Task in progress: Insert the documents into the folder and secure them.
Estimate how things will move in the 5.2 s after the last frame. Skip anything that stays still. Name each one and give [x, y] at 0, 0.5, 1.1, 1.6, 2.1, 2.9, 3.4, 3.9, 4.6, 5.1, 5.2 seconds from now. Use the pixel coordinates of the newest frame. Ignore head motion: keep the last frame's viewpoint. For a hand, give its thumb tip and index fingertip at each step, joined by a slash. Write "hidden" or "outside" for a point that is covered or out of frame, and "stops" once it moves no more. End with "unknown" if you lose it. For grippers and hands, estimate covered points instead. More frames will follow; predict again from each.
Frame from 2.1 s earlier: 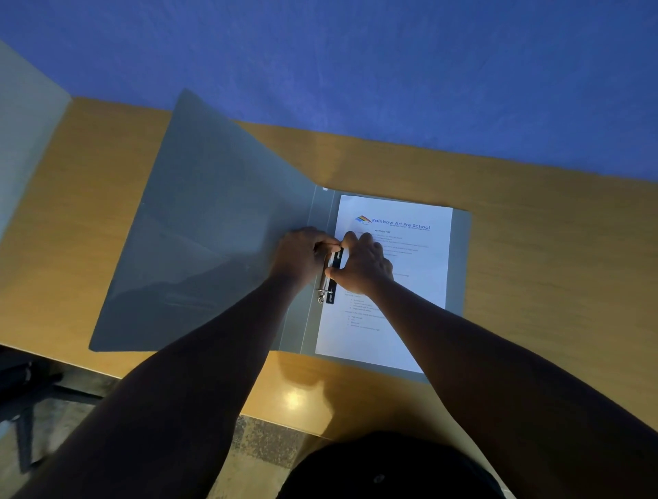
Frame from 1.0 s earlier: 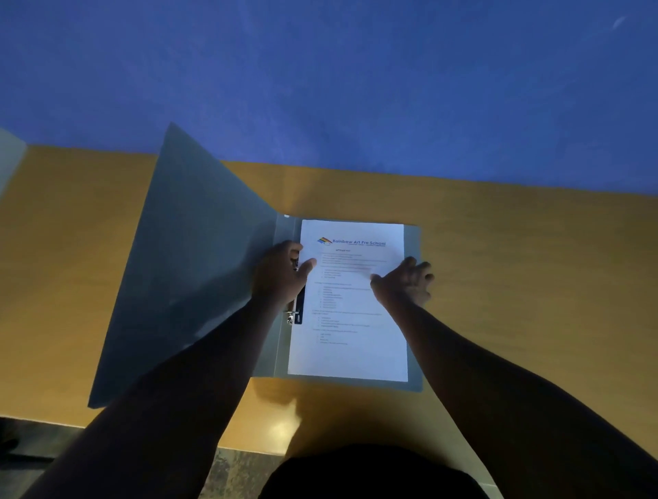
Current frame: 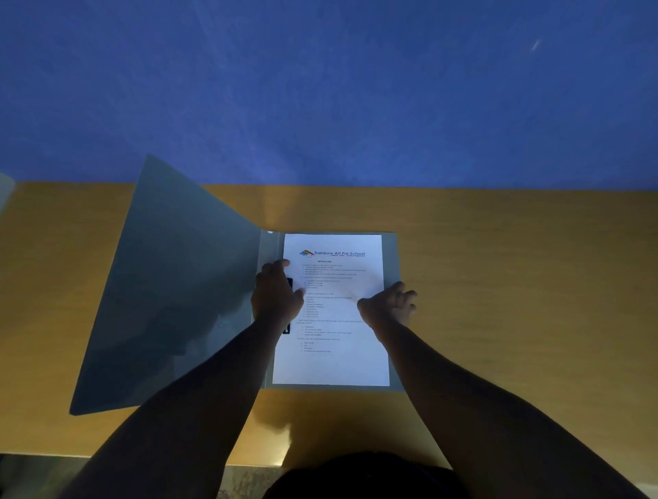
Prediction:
left hand: [302, 289]/[287, 262] [327, 277]/[314, 262] [358, 271]/[339, 259] [343, 274]/[336, 278] [360, 277]/[350, 278] [358, 278]/[348, 273] [295, 260]/[281, 246] [259, 282]/[276, 259] [357, 268]/[348, 274] [353, 271]/[341, 269] [351, 272]/[340, 271]
right hand: [371, 308]/[393, 294] [369, 264]/[367, 284] [368, 286]/[367, 289] [362, 301]/[385, 291] [367, 280]/[383, 253] [372, 279]/[359, 281] [374, 279]/[375, 296] [376, 274]/[369, 295] [365, 276]/[354, 280] [357, 276]/[350, 279] [359, 277]/[350, 279]

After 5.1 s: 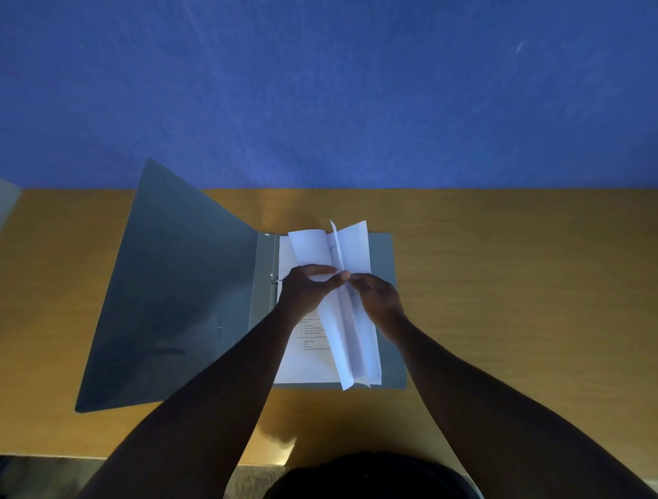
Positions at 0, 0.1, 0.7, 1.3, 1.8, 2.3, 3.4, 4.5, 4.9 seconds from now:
grey ring binder folder: [240, 301] [240, 301] [240, 301] [240, 301] [240, 301] [240, 301] [240, 301] [240, 301] [260, 307]
stack of printed white documents: [329, 307] [329, 307] [324, 306] [327, 307] [327, 308] [311, 307] [302, 305] [330, 308] [330, 310]
left hand: [348, 270]/[337, 269] [346, 272]/[336, 271] [278, 256]/[278, 269] [292, 269]/[306, 261] [328, 267]/[322, 276] [258, 261]/[249, 264] [296, 258]/[292, 258] [262, 183]/[252, 161] [203, 177]/[144, 146]
right hand: [353, 275]/[345, 278] [354, 276]/[346, 278] [371, 270]/[374, 299] [369, 265]/[352, 280] [342, 281]/[344, 278] [374, 284]/[397, 268] [329, 267]/[323, 271] [364, 276]/[366, 279] [374, 287]/[376, 293]

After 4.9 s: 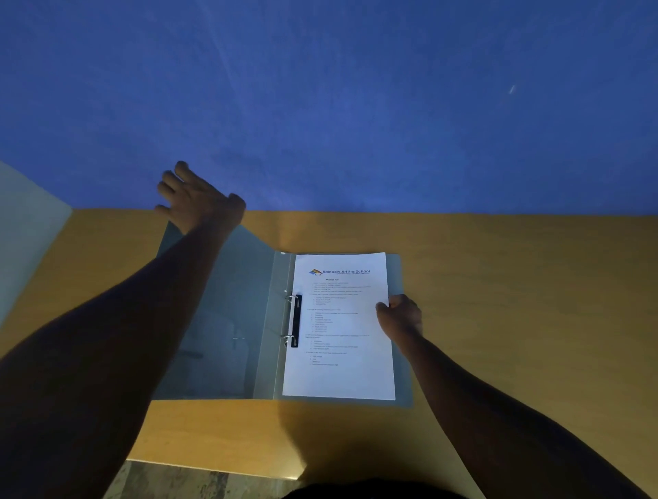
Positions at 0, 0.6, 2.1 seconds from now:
grey ring binder folder: [273, 319] [284, 319] [343, 323]
left hand: [230, 200]/[183, 173] [272, 165]/[217, 164] [357, 299]/[333, 269]
right hand: [383, 305]/[384, 311] [383, 308]/[385, 309] [404, 315]/[410, 303]

